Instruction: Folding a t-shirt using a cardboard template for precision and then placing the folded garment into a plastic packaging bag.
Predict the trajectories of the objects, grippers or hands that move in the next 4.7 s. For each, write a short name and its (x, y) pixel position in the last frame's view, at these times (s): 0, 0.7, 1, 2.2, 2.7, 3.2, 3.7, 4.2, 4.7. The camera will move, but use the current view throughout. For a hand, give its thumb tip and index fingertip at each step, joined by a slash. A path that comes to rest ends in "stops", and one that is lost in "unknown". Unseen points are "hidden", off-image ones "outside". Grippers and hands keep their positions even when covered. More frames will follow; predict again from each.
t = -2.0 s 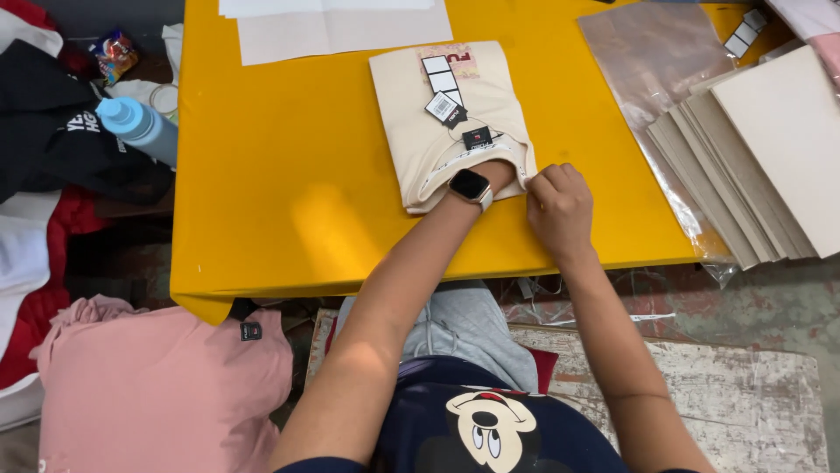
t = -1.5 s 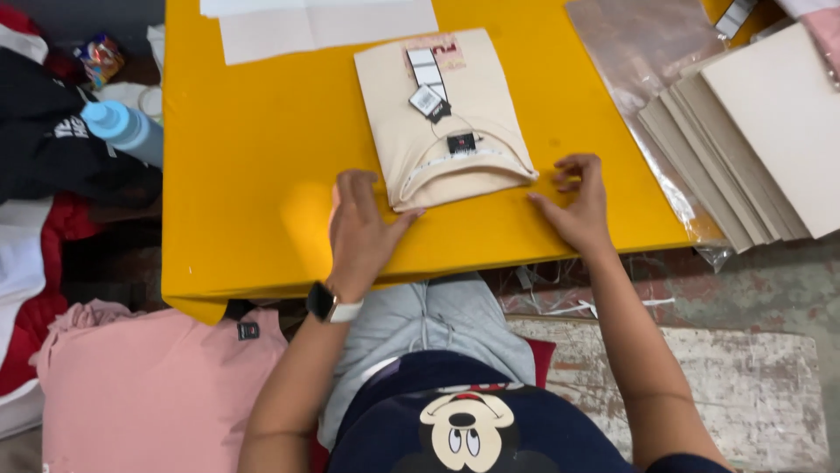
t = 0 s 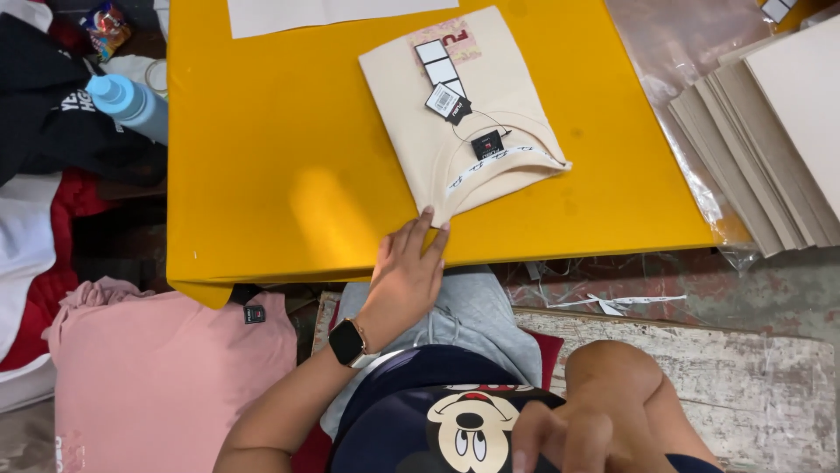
cream t-shirt: (462, 112) (478, 140) (490, 166) (533, 212) stops
left hand: (442, 262)/(445, 231) (403, 106)/(380, 66) (410, 169)/(392, 133) (460, 116)/(469, 105) (484, 107)/(487, 103) (473, 107)/(472, 84) (470, 101)/(471, 91) (478, 97)/(472, 92) (467, 123)/(459, 109)
right hand: outside (601, 168)/(613, 117) (596, 165)/(579, 148) (563, 91)/(552, 92) (613, 132)/(608, 126) (604, 127)/(604, 119) (498, 114)/(501, 109) (496, 106)/(496, 102) (482, 102)/(473, 96)

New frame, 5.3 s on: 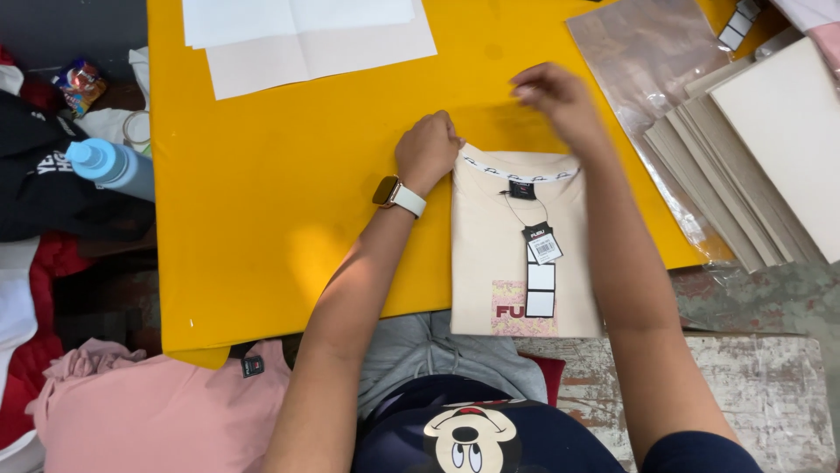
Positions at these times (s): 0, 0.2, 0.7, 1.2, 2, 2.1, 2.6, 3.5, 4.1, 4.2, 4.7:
cream t-shirt: (522, 243) (527, 243) (527, 241) (532, 246) (489, 206) (488, 206) (486, 198) (419, 168) (427, 193) (430, 203) (440, 209)
grey cardboard template: hidden hidden hidden hidden hidden hidden hidden hidden (441, 261) (469, 252) (494, 235)
left hand: (458, 140)/(449, 140) (457, 137)/(450, 140) (465, 137)/(456, 138) (470, 276)/(457, 256) (499, 278)/(490, 228) (498, 277)/(490, 228) (506, 312)/(509, 249) (424, 235)/(422, 231) (424, 234)/(429, 217) (438, 253)/(443, 222) (450, 256)/(470, 217)
right hand: (520, 98)/(516, 88) (601, 136)/(586, 125) (583, 153)/(584, 146) (591, 165)/(592, 153) (621, 181)/(599, 194) (615, 177)/(594, 191) (567, 190)/(563, 169) (442, 256)/(440, 240) (489, 331)/(484, 312) (514, 374)/(512, 358) (474, 307)/(474, 289)

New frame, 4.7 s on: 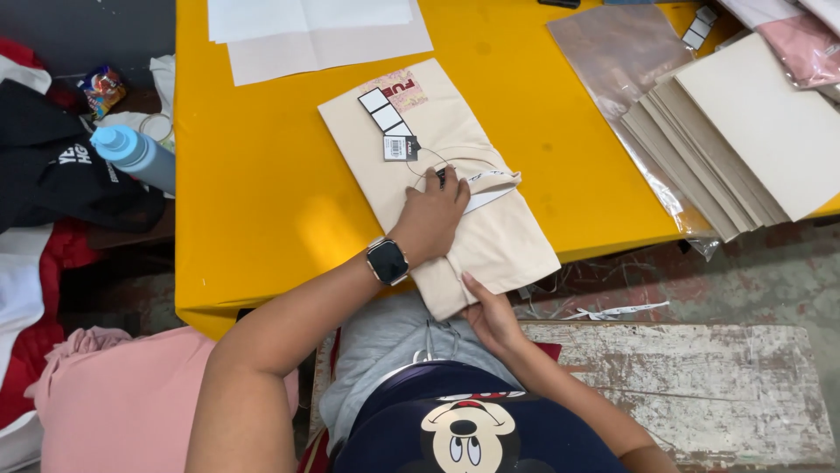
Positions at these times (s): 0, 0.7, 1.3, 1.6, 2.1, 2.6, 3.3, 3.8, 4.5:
cream t-shirt: (436, 177) (353, 93) (401, 126) (446, 163) (444, 164) (445, 121) (455, 125) (452, 117) (416, 124)
grey cardboard template: (486, 200) hidden hidden (236, 157) (249, 143) (263, 130) (310, 129) (254, 128) (244, 132)
left hand: (446, 217)/(463, 182) (303, 17)/(326, 23) (236, 183)/(241, 161) (239, 186)/(228, 164) (310, 143)/(279, 138) outside (298, 118)/(267, 121) (304, 168)/(281, 136) (231, 180)/(215, 162)
right hand: (469, 272)/(469, 259) outside (527, 22)/(517, 12) (634, 129)/(652, 127) (593, 172)/(578, 151) outside (588, 118)/(573, 98) (315, 127)/(303, 105) (311, 120)/(309, 106)

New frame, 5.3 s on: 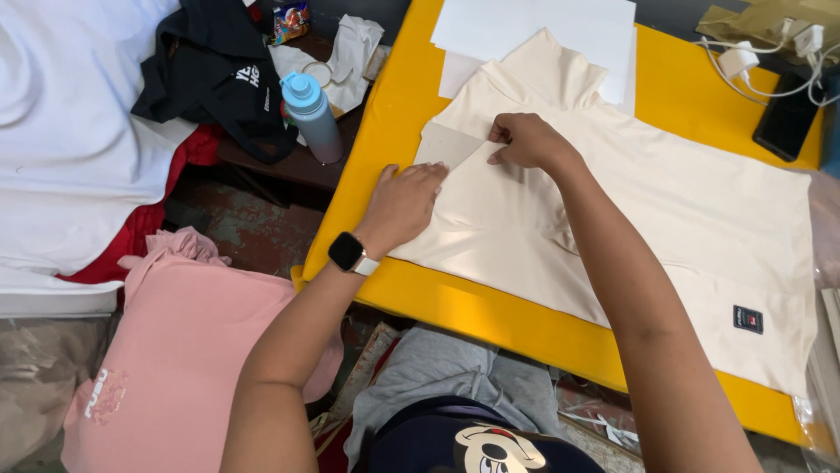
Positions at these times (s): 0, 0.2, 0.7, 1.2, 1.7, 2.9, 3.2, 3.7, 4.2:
cream t-shirt: (610, 223) (606, 232) (619, 260) (603, 248) (619, 267) (603, 233) (610, 235) (586, 232) (589, 230)
grey cardboard template: (449, 147) (449, 148) (478, 206) (480, 196) (484, 202) (479, 203) (484, 203) (496, 169) (496, 169)
left hand: (436, 186)/(443, 172) (429, 175)/(438, 149) (447, 191)/(439, 152) (445, 194)/(436, 158) (445, 193)/(443, 169) (412, 186)/(398, 189) (400, 184)/(384, 188) (446, 359)/(440, 316) (454, 344)/(442, 308)
right hand: (497, 158)/(498, 145) (505, 145)/(511, 143) (655, 406)/(667, 358) (725, 381)/(714, 373) (640, 324)/(642, 298) (492, 187)/(502, 147) (450, 242)/(437, 194) (461, 254)/(441, 209) (467, 261)/(440, 215)

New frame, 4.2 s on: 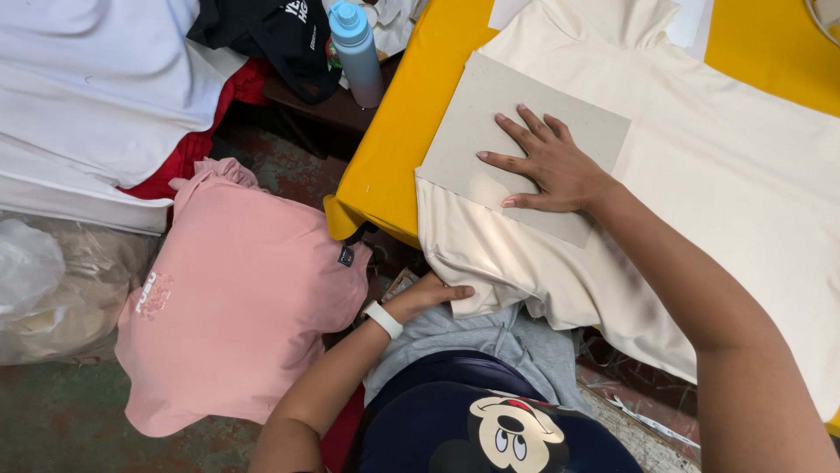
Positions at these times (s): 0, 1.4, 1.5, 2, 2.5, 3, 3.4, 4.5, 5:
cream t-shirt: (637, 191) (659, 184) (653, 177) (659, 162) (657, 168) (658, 169) (672, 168) (659, 166) (660, 160)
left hand: (479, 292)/(470, 259) (521, 98)/(512, 110) (521, 96)/(507, 106) (525, 92)/(521, 103) (525, 92)/(509, 102) (517, 97)/(513, 102) (533, 81)/(525, 84) (527, 81)/(529, 70) (533, 68)/(529, 85)
right hand: (502, 205)/(480, 157) (656, 361)/(707, 348) (699, 373)/(719, 356) outside outside (790, 255)/(808, 230) (622, 116)/(623, 94) (553, 80)/(547, 79) (533, 121)/(535, 84)

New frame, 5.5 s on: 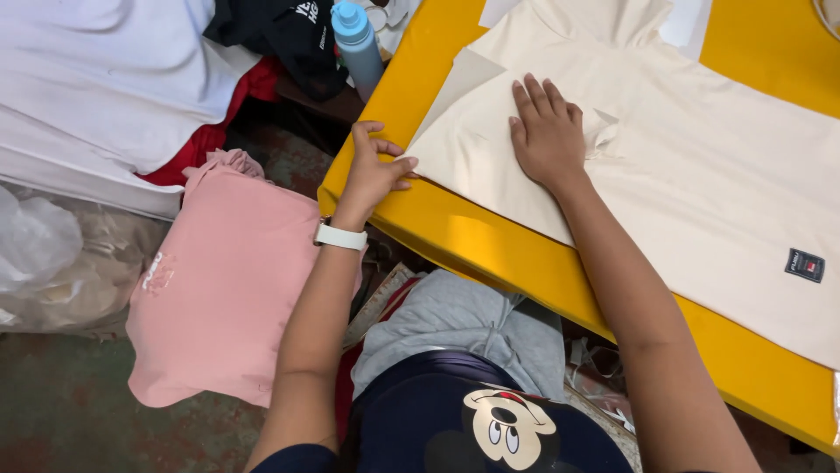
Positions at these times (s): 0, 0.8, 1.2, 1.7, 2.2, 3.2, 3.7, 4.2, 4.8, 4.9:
cream t-shirt: (630, 171) (639, 149) (625, 166) (638, 200) (638, 205) (641, 205) (645, 211) (637, 209) (639, 208) (642, 204)
left hand: (413, 156)/(386, 130) (498, 117)/(505, 80) (504, 129)/(509, 99) (475, 53)/(448, 40) (543, 147)/(524, 93) (522, 130)/(527, 100) (505, 107)/(509, 116) (495, 130)/(505, 90) (490, 63)/(489, 55) (489, 56)/(483, 60)
right hand: (515, 117)/(517, 83) outside (504, 170)/(506, 167) (448, 226)/(468, 214) (615, 203)/(619, 178) (800, 265)/(820, 240) (609, 166)/(600, 154) (596, 131)/(604, 102) (484, 125)/(493, 103) (486, 124)/(494, 102)

